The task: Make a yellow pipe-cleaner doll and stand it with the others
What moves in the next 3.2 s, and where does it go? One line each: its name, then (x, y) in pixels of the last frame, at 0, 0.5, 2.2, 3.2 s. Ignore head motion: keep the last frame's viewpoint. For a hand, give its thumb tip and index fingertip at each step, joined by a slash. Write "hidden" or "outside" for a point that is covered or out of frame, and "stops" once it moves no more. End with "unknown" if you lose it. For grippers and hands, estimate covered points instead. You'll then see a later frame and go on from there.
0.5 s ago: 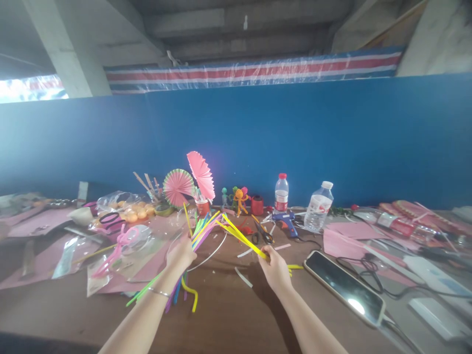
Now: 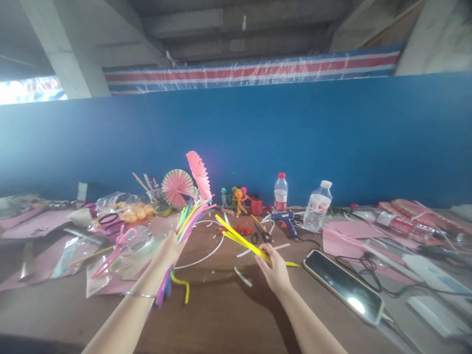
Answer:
bunch of multicolored pipe cleaners: (175, 246) (171, 251) (173, 257) hidden
bunch of yellow pipe cleaners: (249, 245) (247, 244) (247, 261) (248, 263)
left hand: (185, 241)/(178, 237) (179, 243)/(179, 234) (180, 253)/(183, 244) unknown
right hand: (259, 255)/(259, 253) (259, 253)/(260, 254) (255, 265)/(251, 260) (265, 260)/(255, 252)

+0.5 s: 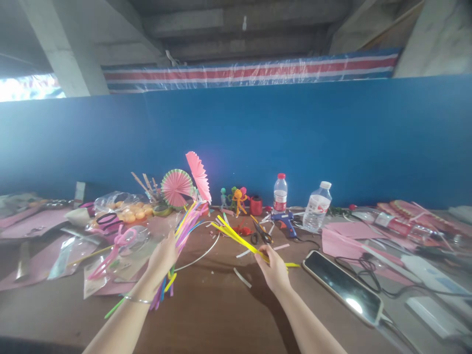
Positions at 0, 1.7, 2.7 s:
bunch of yellow pipe cleaners: (247, 245) (247, 262) (248, 264)
left hand: (179, 243)/(178, 234) (179, 254)/(182, 244) unknown
right hand: (259, 254)/(260, 254) (255, 266)/(250, 261) (264, 260)/(254, 252)

